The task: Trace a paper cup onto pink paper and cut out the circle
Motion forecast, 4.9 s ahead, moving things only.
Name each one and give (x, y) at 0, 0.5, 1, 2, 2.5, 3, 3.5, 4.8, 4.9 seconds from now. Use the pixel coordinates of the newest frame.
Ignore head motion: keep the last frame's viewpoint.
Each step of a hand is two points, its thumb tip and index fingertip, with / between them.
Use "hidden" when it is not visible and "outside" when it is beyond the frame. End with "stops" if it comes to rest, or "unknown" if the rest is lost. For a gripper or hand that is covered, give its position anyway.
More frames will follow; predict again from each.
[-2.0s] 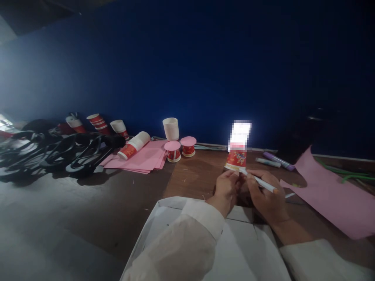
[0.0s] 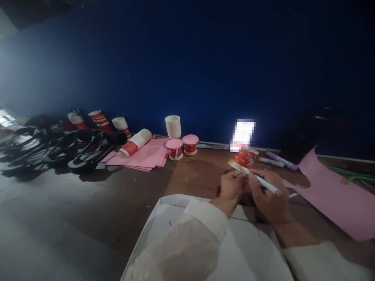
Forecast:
white marker with orange end: (263, 182) (264, 184) (262, 183) (265, 182) (264, 182) (272, 181) (266, 184) stops
right hand: (251, 175)/(249, 173) (249, 176)/(247, 174) (248, 176)/(246, 174) (252, 174)/(250, 172) (250, 174)/(249, 172) (260, 171)/(256, 164) (252, 173)/(248, 164) stops

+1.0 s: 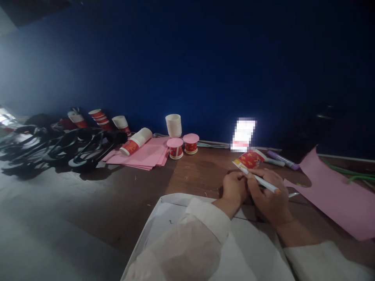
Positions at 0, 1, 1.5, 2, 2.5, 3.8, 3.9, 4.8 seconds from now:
red patterned paper cup: (248, 162) (248, 161) (248, 162) (239, 158) stops
white marker with orange end: (262, 182) (266, 181) (265, 181) (273, 180) (267, 183) (264, 184) (265, 183) (270, 179)
left hand: (246, 178)/(254, 180) (246, 178)/(253, 182) (246, 178)/(253, 183) (247, 168)/(244, 172) (247, 167)/(244, 171) (248, 168)/(245, 173) (246, 168)/(245, 171) (244, 167)/(243, 167)
right hand: (249, 175)/(247, 173) (253, 174)/(251, 171) (251, 173)/(250, 171) (261, 170)/(257, 163) (253, 173)/(249, 163) (251, 175)/(246, 167) (252, 174)/(248, 165) (258, 169)/(256, 162)

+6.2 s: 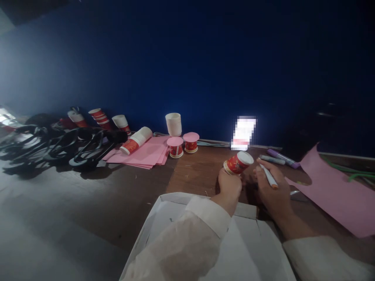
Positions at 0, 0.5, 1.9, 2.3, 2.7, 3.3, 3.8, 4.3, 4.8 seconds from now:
red patterned paper cup: (238, 163) (238, 161) (236, 156) (238, 155) stops
left hand: (242, 175)/(238, 167) (245, 173)/(239, 167) (238, 166)/(235, 168) stops
right hand: (257, 167)/(257, 160) (257, 165)/(259, 159) (261, 166)/(262, 156) (253, 170)/(252, 166) stops

